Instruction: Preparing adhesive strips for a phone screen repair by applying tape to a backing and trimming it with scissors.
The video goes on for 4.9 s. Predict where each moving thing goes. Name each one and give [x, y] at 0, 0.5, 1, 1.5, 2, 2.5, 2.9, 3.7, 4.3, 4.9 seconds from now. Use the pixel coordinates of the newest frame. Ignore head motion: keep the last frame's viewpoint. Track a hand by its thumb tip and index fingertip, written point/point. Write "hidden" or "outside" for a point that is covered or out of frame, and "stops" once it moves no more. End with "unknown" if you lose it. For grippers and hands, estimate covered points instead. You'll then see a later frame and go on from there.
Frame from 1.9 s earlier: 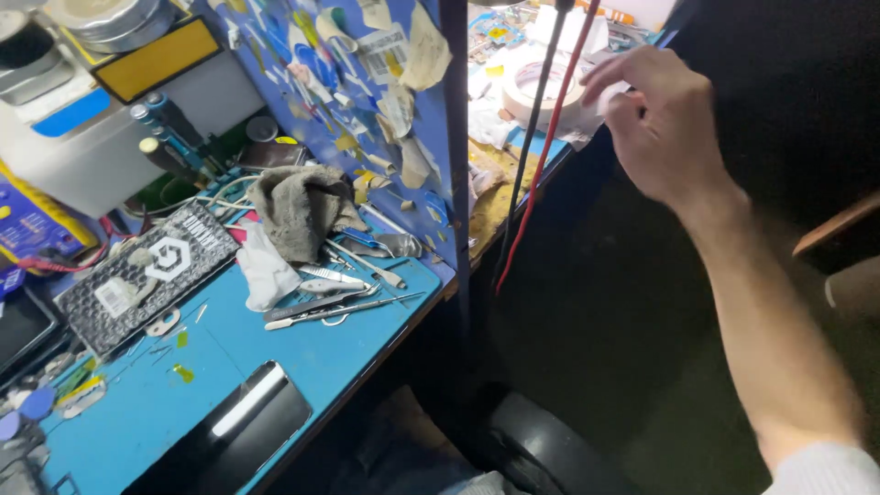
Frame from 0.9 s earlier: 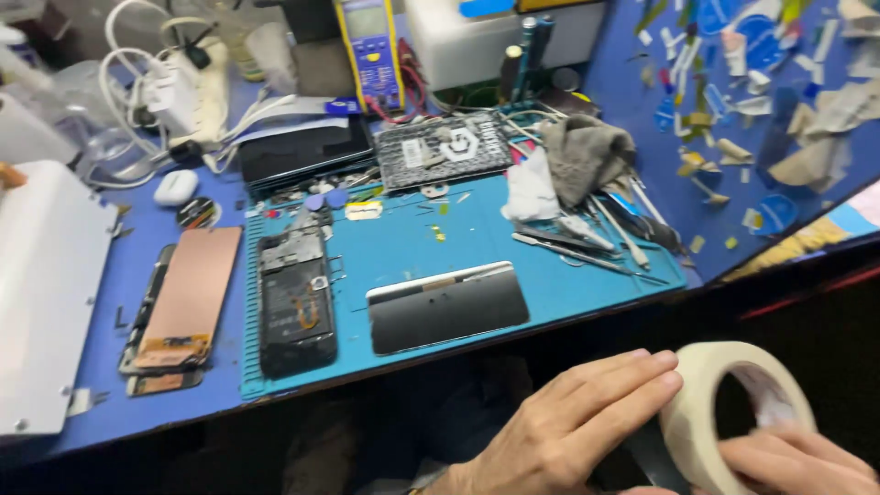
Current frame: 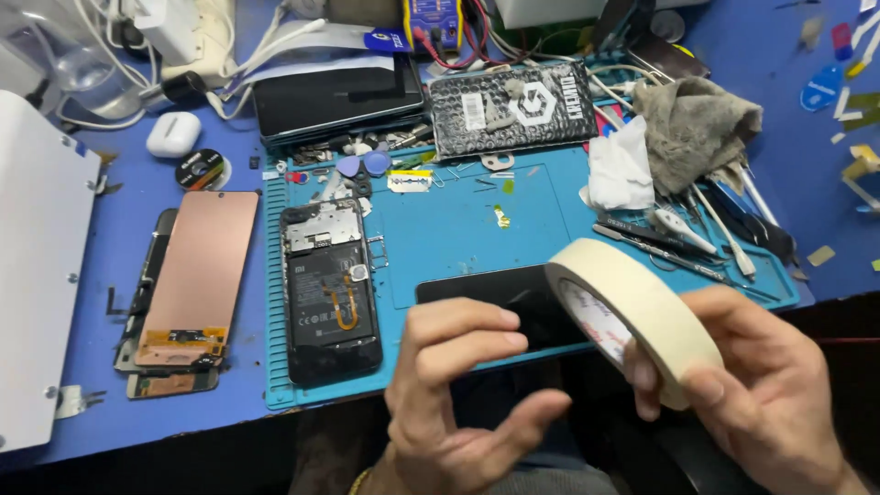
roll of cream masking tape: [633, 322] [600, 302] [592, 288] [593, 278] [608, 304] [636, 295] [628, 300] [698, 308] [751, 317] [715, 300]
left hand: [560, 395]/[518, 345] [584, 357]/[551, 265] [617, 362]/[540, 247] [592, 360]/[514, 311] [532, 311]/[528, 304] [425, 287]/[417, 250] [571, 332]/[552, 309] [420, 302]/[404, 335] [414, 284]/[406, 307] [410, 280]/[402, 300]
right hand: [680, 383]/[649, 330] [643, 398]/[626, 330] [643, 379]/[629, 334] [633, 370]/[625, 328] [658, 378]/[618, 352] [656, 382]/[634, 302] [642, 397]/[620, 323] [739, 424]/[639, 359] [803, 437]/[709, 350] [753, 409]/[662, 332]

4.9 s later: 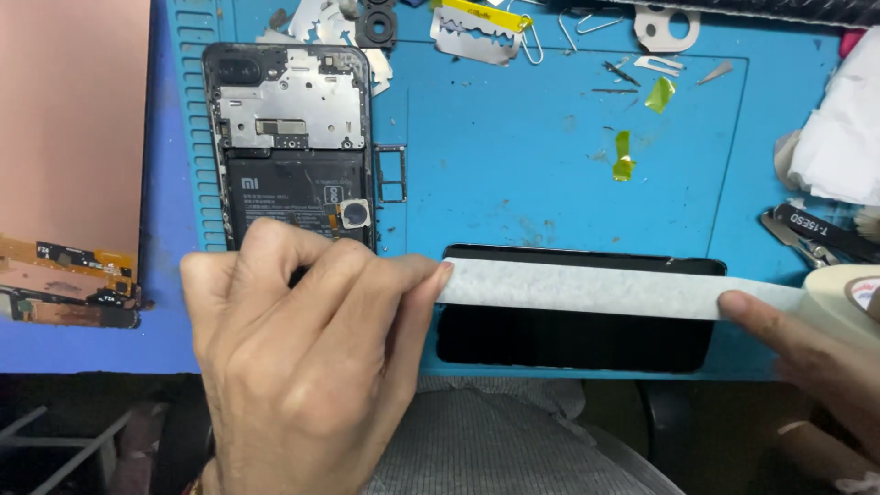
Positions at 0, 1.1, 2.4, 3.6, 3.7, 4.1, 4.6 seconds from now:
roll of cream masking tape: [846, 305] [832, 292] [827, 291] [818, 290] [817, 290] [811, 281] [805, 268]
left hand: [439, 255]/[417, 286] [430, 239]/[406, 271] [432, 239]/[404, 272] [434, 237]/[403, 277] [432, 235]/[403, 278] [366, 253]/[402, 282] [514, 412]/[452, 277]
right hand: [788, 416]/[734, 303] [768, 412]/[734, 267] [771, 402]/[726, 264] [774, 446]/[714, 266] [773, 447]/[715, 265] [763, 395]/[708, 246] [759, 306]/[697, 229]

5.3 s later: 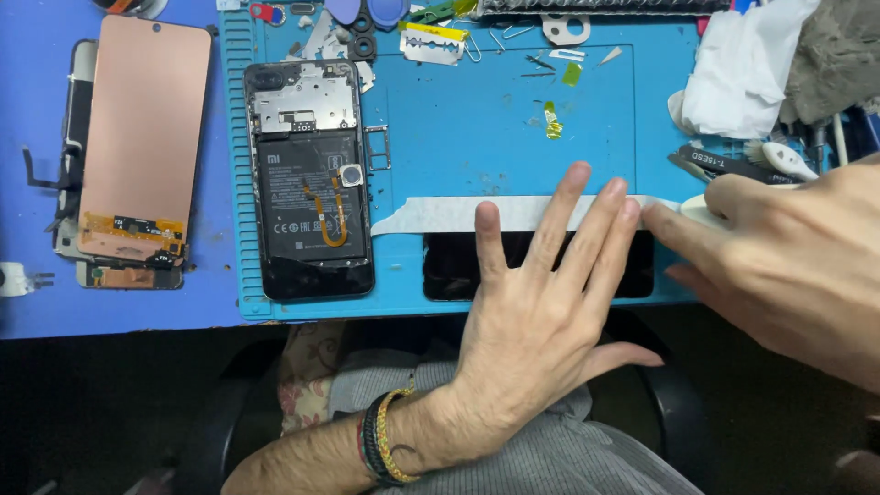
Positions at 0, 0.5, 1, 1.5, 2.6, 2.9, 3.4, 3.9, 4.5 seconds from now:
roll of cream masking tape: [708, 212] hidden hidden hidden [842, 236] [876, 316] [790, 439] [748, 413] [725, 381]
left hand: [656, 363]/[632, 199] [621, 229]/[656, 204] [619, 245]/[672, 191] [647, 215]/[666, 206] [677, 224]/[670, 228] [671, 221]/[695, 205] [686, 381]/[679, 316] [619, 423]/[616, 411] [615, 399]/[595, 406]
right hand: [675, 272]/[657, 196] [686, 200]/[764, 218] [707, 208]/[754, 199] [732, 215]/[746, 204] [725, 252]/[732, 283] [748, 329]/[754, 335] [703, 438]/[714, 379] [625, 438]/[623, 371] [643, 441]/[660, 386]

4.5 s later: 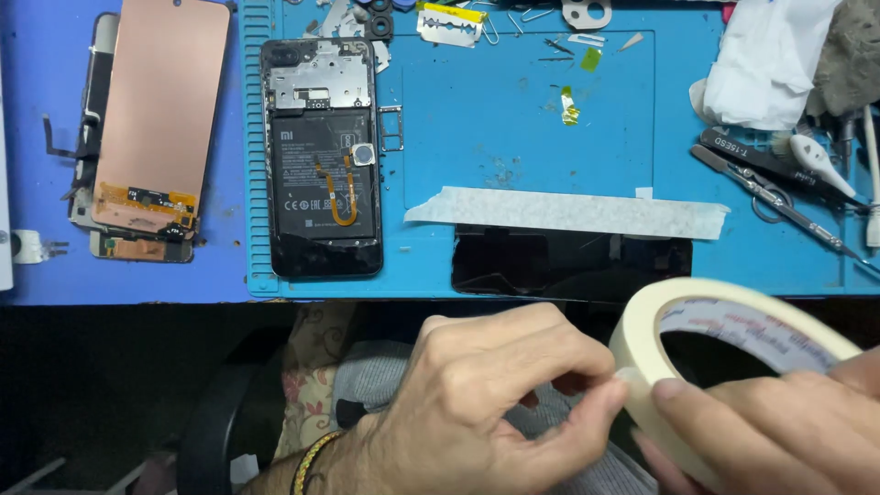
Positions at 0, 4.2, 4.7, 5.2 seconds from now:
roll of cream masking tape: [736, 371] hidden hidden [789, 268]
left hand: [622, 379]/[601, 386] [423, 229]/[417, 265] [423, 229]/[418, 265] [438, 232]/[417, 280]

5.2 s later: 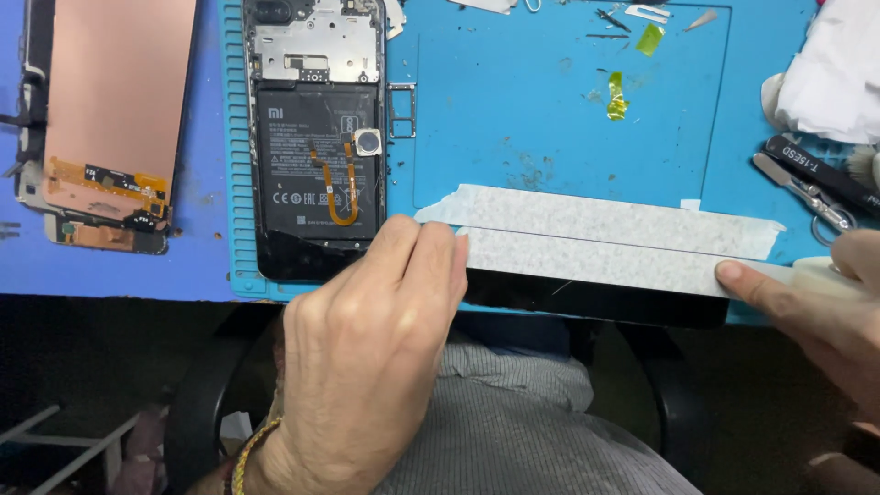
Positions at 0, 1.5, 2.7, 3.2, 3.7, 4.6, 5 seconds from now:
roll of cream masking tape: [829, 282] [799, 298] hidden hidden hidden outside outside
left hand: [456, 233]/[429, 289] [686, 379]/[750, 263] [678, 368]/[762, 266] [836, 375]/[764, 290] [800, 288]/[777, 271] [786, 294]/[784, 288] [751, 264]/outside
right hand: [781, 431]/[727, 248] [750, 325]/[806, 271] [793, 305]/[878, 293] [843, 304]/[823, 294] [838, 303]/outside [878, 327]/[840, 357] [848, 452]/[842, 405]

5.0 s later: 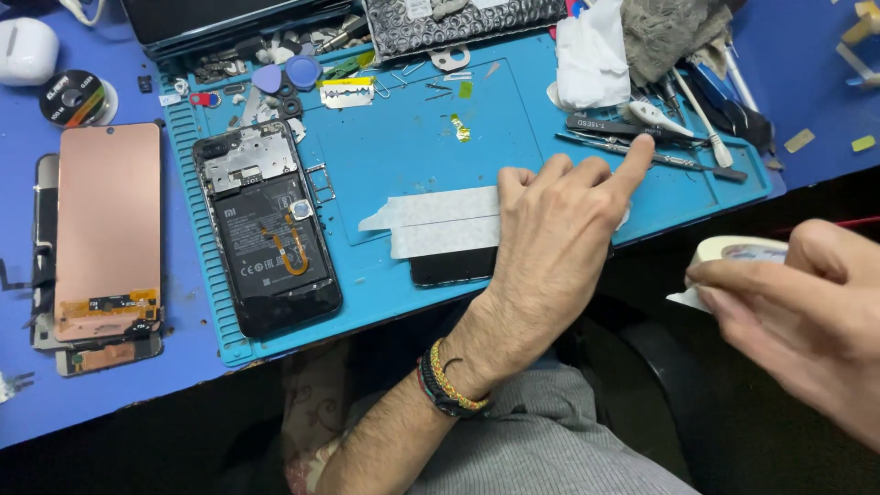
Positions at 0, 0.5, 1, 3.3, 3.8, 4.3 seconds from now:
roll of cream masking tape: [745, 264] [670, 297] [653, 386] [749, 266] hidden hidden
left hand: [595, 200]/[643, 139] [632, 312]/[609, 305] [589, 367]/[563, 383] [409, 276]/[384, 307] stops
right hand: [715, 296]/[692, 265] [659, 347]/[612, 267] [664, 419]/[599, 319] [733, 297]/[678, 282] unknown

